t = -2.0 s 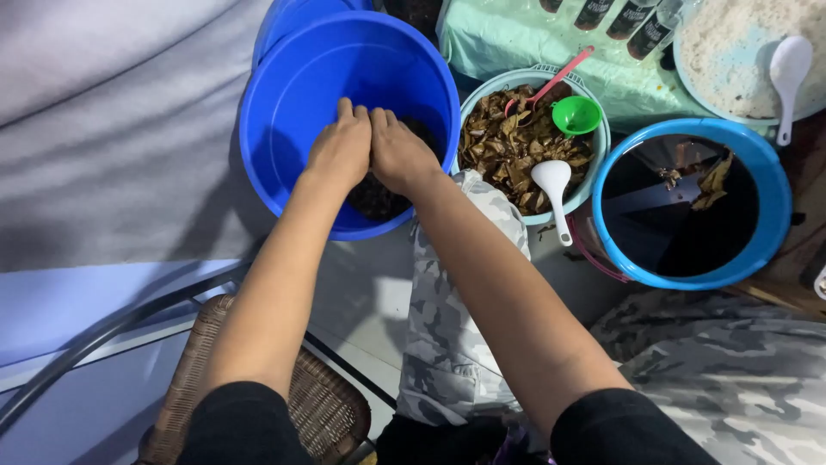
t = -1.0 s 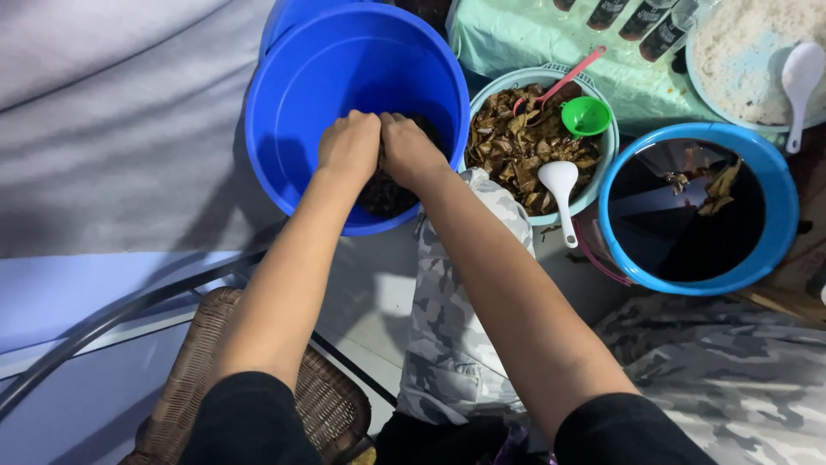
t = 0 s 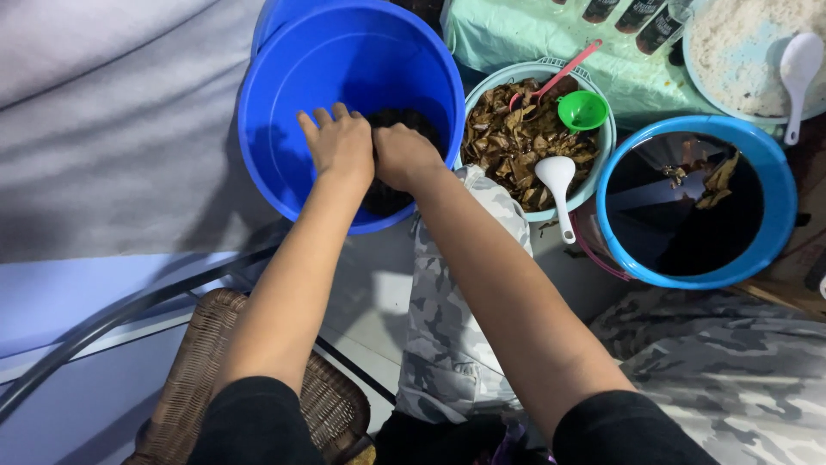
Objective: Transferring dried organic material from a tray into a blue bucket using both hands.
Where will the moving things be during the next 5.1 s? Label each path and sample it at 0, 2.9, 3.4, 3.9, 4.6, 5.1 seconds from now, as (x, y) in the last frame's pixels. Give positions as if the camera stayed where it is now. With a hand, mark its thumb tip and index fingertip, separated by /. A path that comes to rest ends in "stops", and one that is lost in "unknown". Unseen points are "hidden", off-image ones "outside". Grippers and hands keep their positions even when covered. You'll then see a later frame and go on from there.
handful of dried brown leaves: hidden outside (584, 79) (385, 130) (363, 150) (364, 153)
left hand: (348, 143)/(351, 122) outside (568, 95)/(587, 68) (384, 124)/(388, 126) (342, 174)/(353, 119) (347, 155)/(358, 149)

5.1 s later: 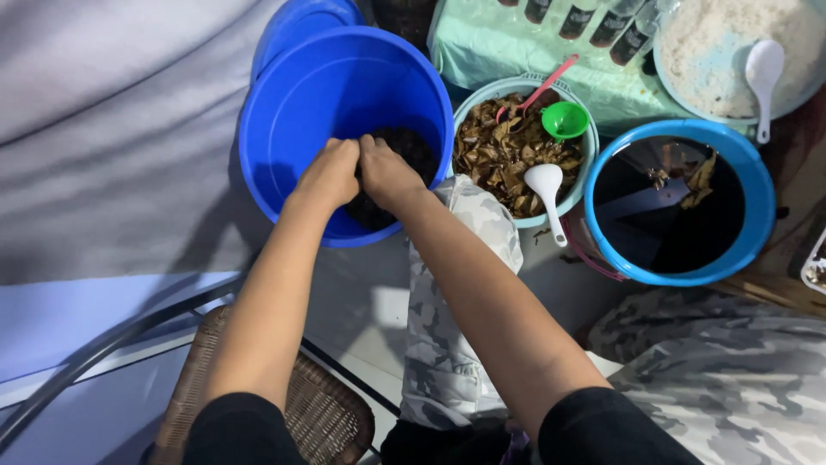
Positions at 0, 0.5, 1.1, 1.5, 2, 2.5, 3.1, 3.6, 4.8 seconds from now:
handful of dried brown leaves: (359, 165) (359, 160) (353, 164) (358, 152) (359, 162) (361, 154) (364, 145) hidden (361, 145)
left hand: (342, 168)/(353, 162) (337, 169)/(355, 112) (335, 166)/(342, 150) (336, 160)/(349, 132) (340, 164)/(349, 156) (342, 175)/(350, 134) (341, 171)/(351, 96) (340, 157)/(345, 152) (351, 179)/(352, 149)

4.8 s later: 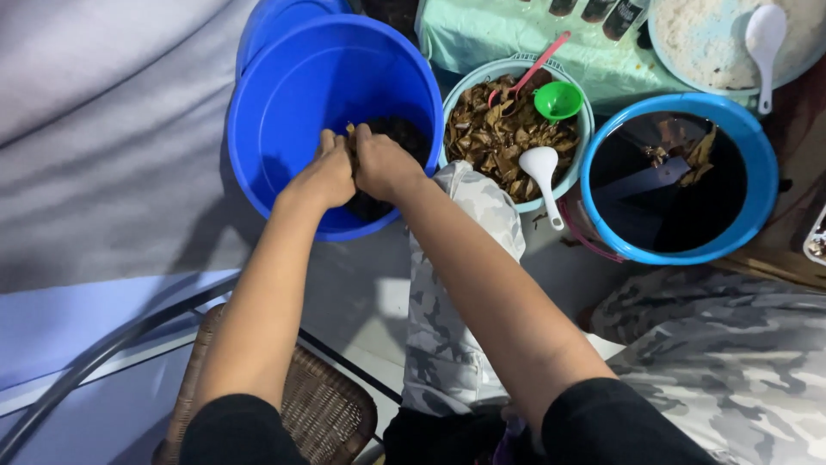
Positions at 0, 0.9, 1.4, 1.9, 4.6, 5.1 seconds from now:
handful of dried brown leaves: (350, 142) (353, 160) (344, 159) (339, 165) hidden hidden
left hand: (341, 177)/(341, 147) (336, 166)/(338, 151) (325, 169)/(330, 162) (315, 170)/(313, 137) outside outside
right hand: (363, 161)/(359, 150) (372, 166)/(362, 148) (357, 155)/(354, 149) (356, 181)/(343, 149) unknown

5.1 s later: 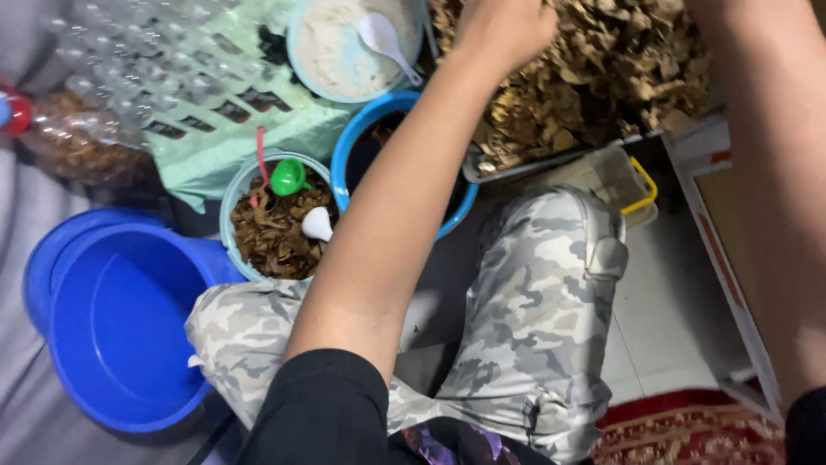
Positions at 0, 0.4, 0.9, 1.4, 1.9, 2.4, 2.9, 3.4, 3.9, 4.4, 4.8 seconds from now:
handful of dried brown leaves: hidden (446, 44) (200, 186) (124, 323) (129, 339) (146, 325) (151, 336) (148, 333) (152, 330) (156, 328) (159, 326)
left hand: (549, 13)/outside (454, 74)/outside (209, 202)/(188, 175) (146, 335)/(116, 309) (147, 334)/(124, 324) (150, 347)/(151, 333) (143, 352)/(146, 336) (139, 355)/(130, 329) (141, 342)/(149, 336) (129, 371)/(105, 321) (146, 346)/(157, 335)

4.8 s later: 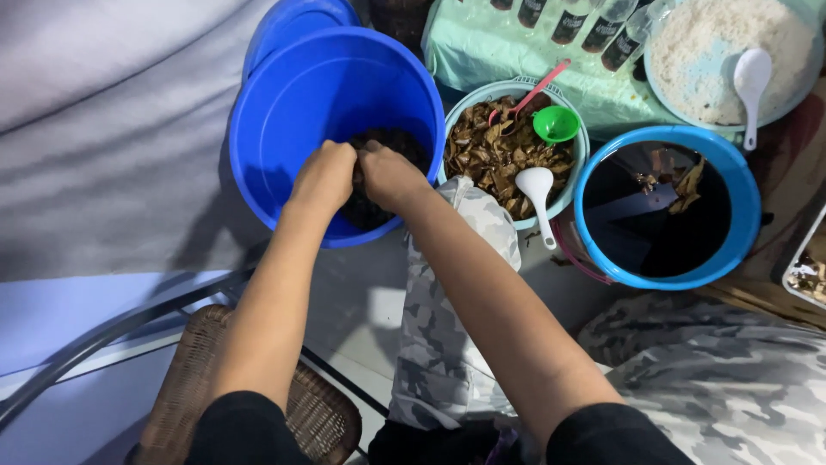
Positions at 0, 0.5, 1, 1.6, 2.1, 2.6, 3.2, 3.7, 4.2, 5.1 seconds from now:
left hand: (336, 174)/(346, 170) (341, 176)/(353, 164) (335, 181)/(344, 163) (342, 174)/(354, 171) (343, 179)/(349, 169) (345, 179)/(352, 162) (338, 181)/(346, 159) (342, 182)/(356, 152) (334, 179)/(344, 166) (343, 183)/(354, 167)
right hand: (368, 174)/(364, 172) (369, 170)/(369, 175) (357, 160)/(361, 171) (380, 174)/(373, 170) (371, 166)/(366, 174) (370, 172)/(359, 168) (362, 162)/(357, 175) (364, 164)/(365, 169) (374, 164)/(360, 161) (370, 160)/(365, 166)

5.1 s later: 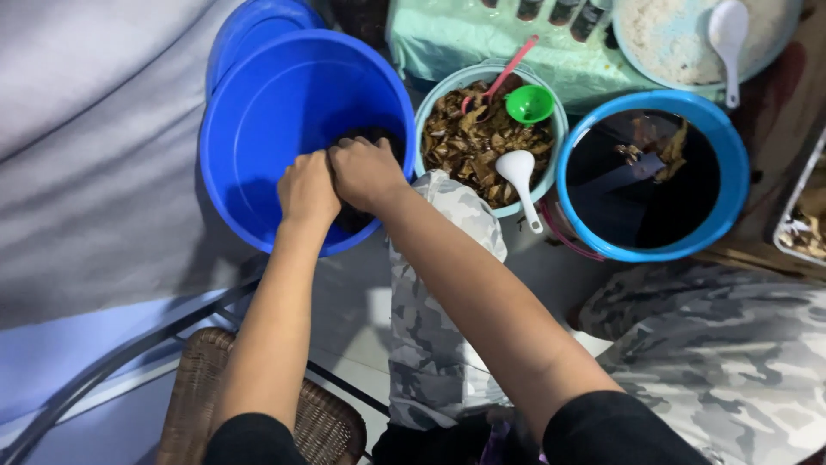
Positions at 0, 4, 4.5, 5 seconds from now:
handful of dried brown leaves: hidden outside (393, 65) (327, 134)
left hand: (320, 188)/(329, 170) (744, 18)/outside (398, 97)/(391, 23) (333, 159)/(325, 125)

